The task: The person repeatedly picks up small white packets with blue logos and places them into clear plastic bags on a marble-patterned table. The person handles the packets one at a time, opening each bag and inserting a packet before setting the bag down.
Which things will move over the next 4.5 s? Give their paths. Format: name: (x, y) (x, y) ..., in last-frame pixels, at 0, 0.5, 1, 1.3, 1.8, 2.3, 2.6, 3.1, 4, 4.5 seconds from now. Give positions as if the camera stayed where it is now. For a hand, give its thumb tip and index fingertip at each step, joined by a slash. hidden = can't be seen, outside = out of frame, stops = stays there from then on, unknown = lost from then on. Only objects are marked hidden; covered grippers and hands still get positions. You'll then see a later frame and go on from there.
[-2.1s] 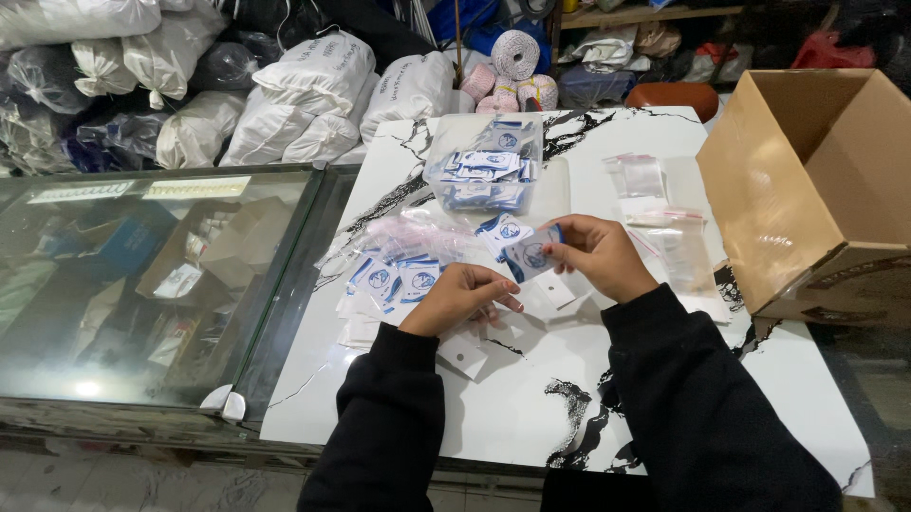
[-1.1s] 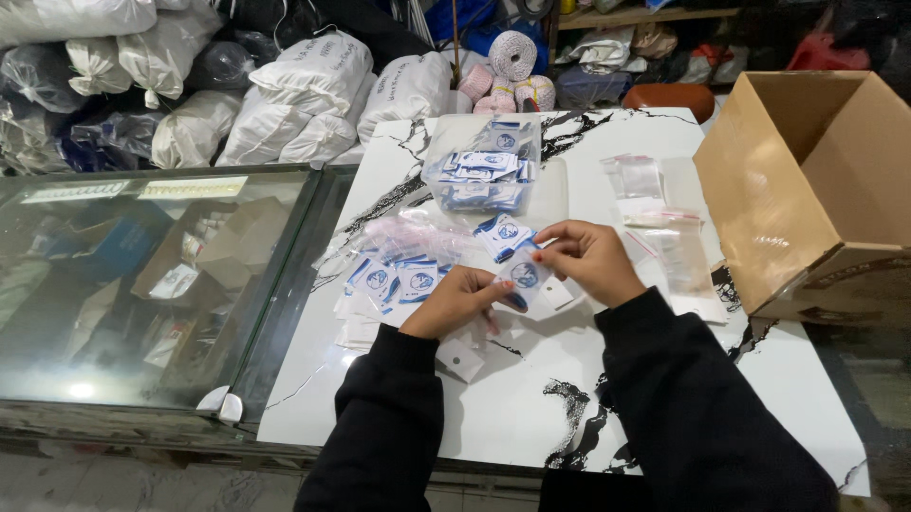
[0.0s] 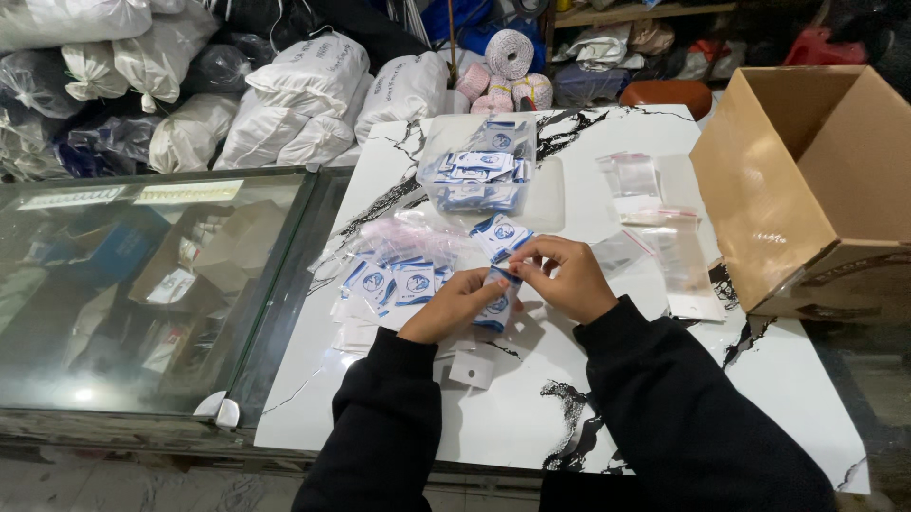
white packet with blue logo: (495, 300) (492, 303) (498, 286) (499, 287) (494, 304) (492, 312) (493, 313) (452, 303) stops
clear plastic bag with white header: (481, 338) (478, 341) (481, 324) (482, 324) (483, 329) (479, 329) (479, 330) (451, 318) stops
clear plastic bag with white header: hidden hidden hidden hidden hidden hidden (569, 280) (569, 280) (570, 276) (499, 282)
left hand: (519, 282)/(518, 301) (520, 292)/(512, 310) (511, 286)/(515, 300) (508, 288)/(516, 298) (514, 293)/(522, 297) (519, 296)/(528, 292) (517, 303)/(530, 297) (421, 255)/(390, 225) (451, 246)/(439, 218) (473, 250)/(488, 245)
right hand: (514, 267)/(511, 260) (515, 262)/(510, 265) (519, 255)/(517, 249) (519, 258)/(518, 253) (509, 284)/(514, 264) (516, 275)/(517, 265) (537, 242)/(543, 229) (567, 217)/(573, 212) (581, 252)/(583, 240) (502, 273)/(494, 250)

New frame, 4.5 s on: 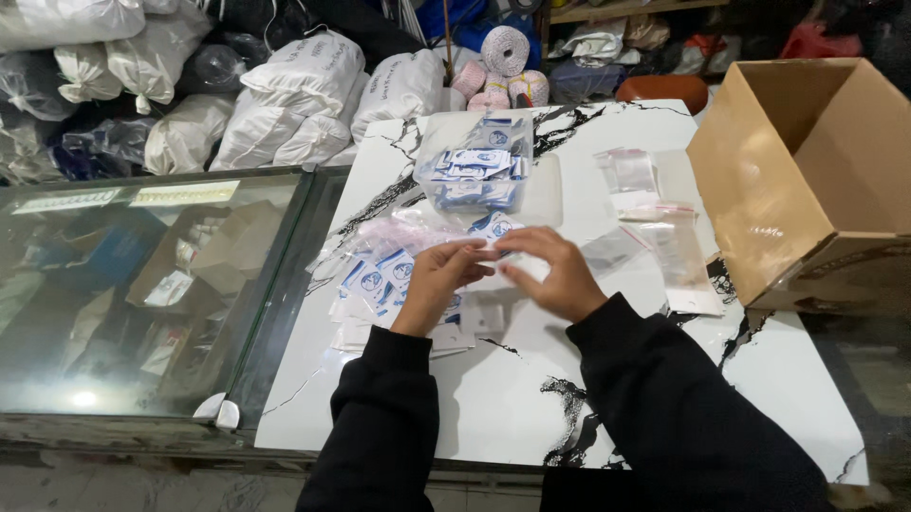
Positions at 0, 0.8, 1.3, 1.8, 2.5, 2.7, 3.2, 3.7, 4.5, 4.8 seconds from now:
white packet with blue logo: (497, 226) (565, 222) (528, 217) (523, 224) (540, 204) (527, 221) (534, 211) (517, 225) (514, 241) (516, 245)
clear plastic bag with white header: (498, 279) (469, 308) (479, 325) (475, 318) (474, 319) (470, 322) stops
left hand: (472, 248)/(487, 242) (479, 270)/(489, 248) (499, 279)/(503, 266) (495, 263)/(496, 265) (495, 265)/(497, 264) (495, 267)/(498, 266) (491, 267)/(492, 265) (492, 264)/(485, 264) (495, 266)/(492, 264) (498, 266)/(496, 266)
right hand: (501, 270)/(493, 247) (564, 221)/(559, 214) (551, 225)/(556, 197) (548, 228)/(551, 204) (566, 213)/(572, 189) (550, 226)/(553, 200) (554, 222)/(563, 193) (541, 231)/(544, 207) (539, 234)/(534, 212) (537, 235)/(531, 213)

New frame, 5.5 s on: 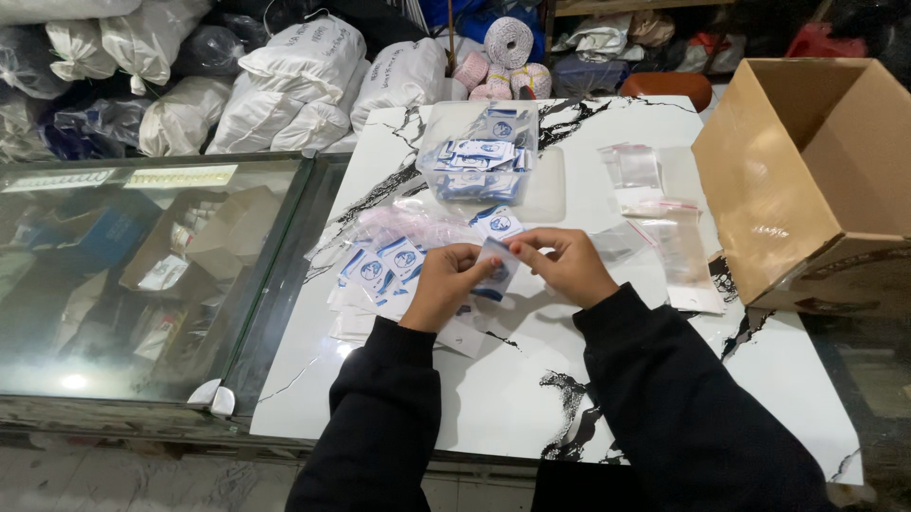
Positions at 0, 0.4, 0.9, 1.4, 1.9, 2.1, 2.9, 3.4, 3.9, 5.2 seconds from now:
white packet with blue logo: (495, 269) (497, 273) (496, 273) (498, 273) (495, 285) (502, 286) (494, 285) (495, 290) (493, 289) hidden
clear plastic bag with white header: (473, 317) (478, 316) (476, 317) (478, 316) (483, 314) (495, 318) (483, 313) (484, 316) (483, 315) (444, 317)
left hand: (502, 260)/(501, 260) (515, 273)/(511, 270) (514, 275)/(509, 276) (518, 275)/(515, 277) (505, 272)/(506, 270) (527, 285)/(524, 275) (507, 277)/(510, 261) (509, 281)/(510, 263) (512, 279)/(515, 258) (483, 248)/(498, 246)
right hand: (511, 247)/(506, 243) (514, 251)/(512, 238) (520, 247)/(514, 242) (520, 244)/(515, 242) (504, 259)/(510, 248) (514, 256)/(516, 247) (503, 264)/(518, 250) (507, 267)/(516, 251) (509, 256)/(514, 239) (484, 288)/(484, 271)

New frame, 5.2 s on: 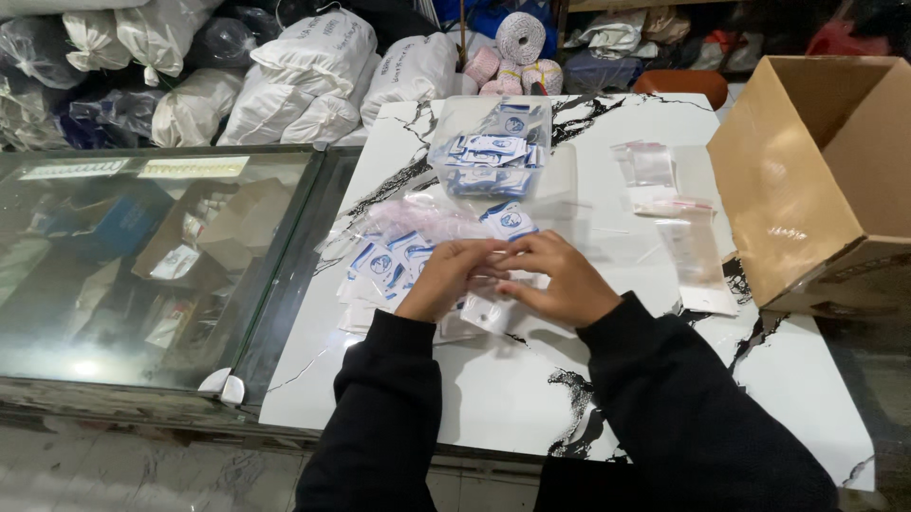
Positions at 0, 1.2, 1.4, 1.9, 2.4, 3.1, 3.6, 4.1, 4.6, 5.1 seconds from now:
white packet with blue logo: (508, 220) (505, 221) (552, 224) (552, 189) (548, 215) (536, 218) (529, 223) (529, 223) (529, 242) (521, 254)
clear plastic bag with white header: (488, 299) (474, 275) (473, 278) (470, 302) (472, 302) (470, 314) (498, 295) (478, 318) (472, 322) (476, 331)
left hand: (495, 245)/(510, 243) (487, 241)/(488, 241) (484, 239)/(487, 241) (493, 252)/(502, 246) (499, 251)/(501, 250) (499, 252)/(504, 251) (509, 260)/(508, 263) (513, 265)/(511, 264) (515, 269)/(514, 272) (517, 277)/(519, 280)
right hand: (496, 285)/(496, 268) (522, 238)/(522, 234) (545, 218)/(541, 216) (566, 209)/(574, 199) (569, 226)/(575, 200) (561, 228)/(564, 196) (551, 228)/(554, 195) (554, 227)/(557, 193) (558, 230)/(548, 203) (546, 237)/(539, 219)

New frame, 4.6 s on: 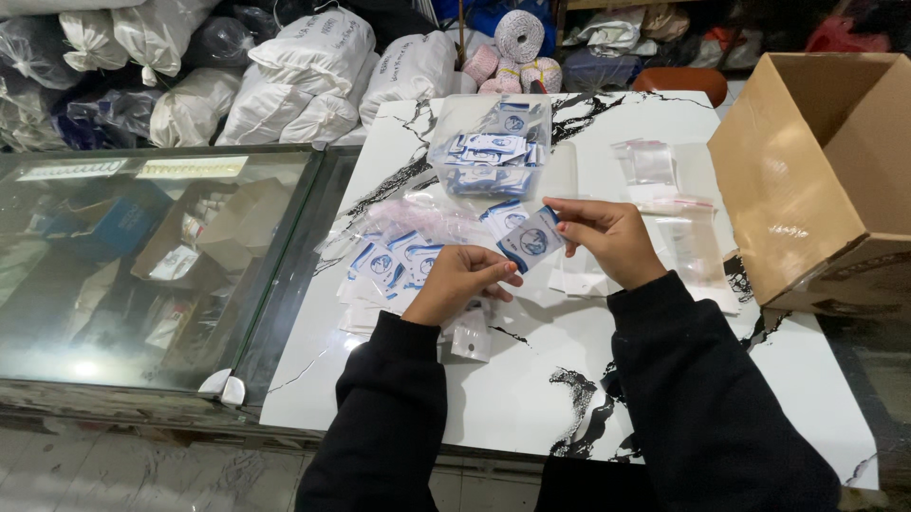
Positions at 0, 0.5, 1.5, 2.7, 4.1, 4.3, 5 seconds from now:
white packet with blue logo: (531, 239) (522, 252) (505, 271) (506, 272) (504, 277) (503, 285) (509, 274)
clear plastic bag with white header: (474, 320) (478, 328) (482, 318) (481, 317) (484, 317) (486, 318) (491, 308)
right hand: (559, 227)/(550, 200) (548, 234)/(541, 216) (525, 249)/(520, 237) (532, 233)/(528, 234) (520, 248)/(529, 244) (520, 245)/(527, 240) (531, 240)/(533, 227)

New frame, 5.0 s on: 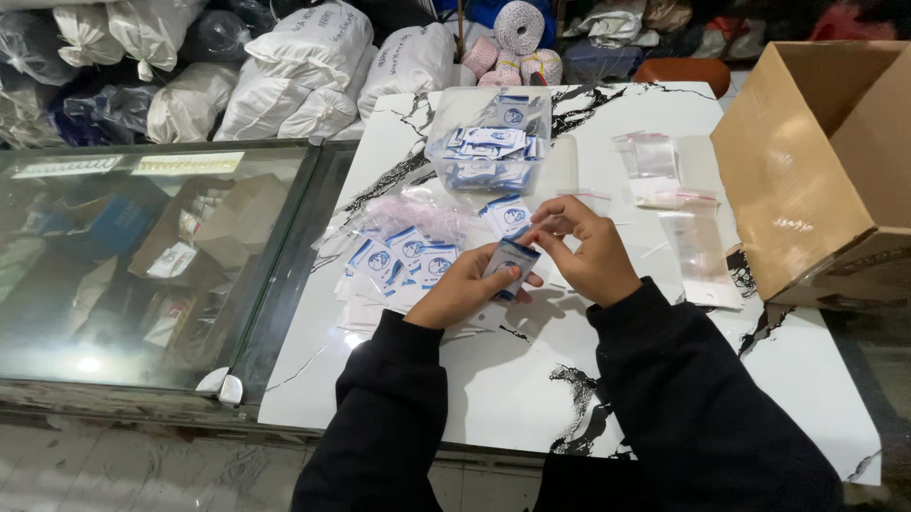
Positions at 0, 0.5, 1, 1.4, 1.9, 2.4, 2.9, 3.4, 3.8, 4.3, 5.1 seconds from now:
white packet with blue logo: (510, 269) (502, 275) (467, 249) (452, 268) hidden hidden hidden hidden hidden hidden hidden
clear plastic bag with white header: (491, 303) (489, 305) (458, 282) (450, 297) hidden hidden hidden hidden hidden hidden hidden
white packet with blue logo: (508, 216) (508, 216) (508, 216) (508, 216) (508, 216) (508, 216) (505, 214) (543, 202) (539, 187) (537, 197) (547, 197)
clear plastic bag with white header: hidden hidden (582, 248) (579, 247) (559, 227) (501, 274) (486, 268) (472, 288) (469, 294) (466, 298) (474, 300)
left hand: (519, 270)/(531, 261) (523, 275)/(534, 263) (482, 249)/(485, 248) (438, 253)/(399, 211) (489, 232)/(508, 236) (482, 233)/(499, 226) (474, 227)/(484, 208) (487, 239)/(497, 227) (491, 239)/(498, 236) (495, 245)/(499, 245) (507, 253)/(501, 254)
right hand: (532, 234)/(534, 221) (517, 259)/(523, 226) (589, 212)/(600, 200) (585, 257)/(587, 248) (571, 224)/(573, 212) (535, 267)/(537, 268) (513, 246)/(508, 225) (540, 207)/(535, 193) (541, 215)/(543, 206) (556, 203)/(555, 199) (566, 200)/(572, 186)

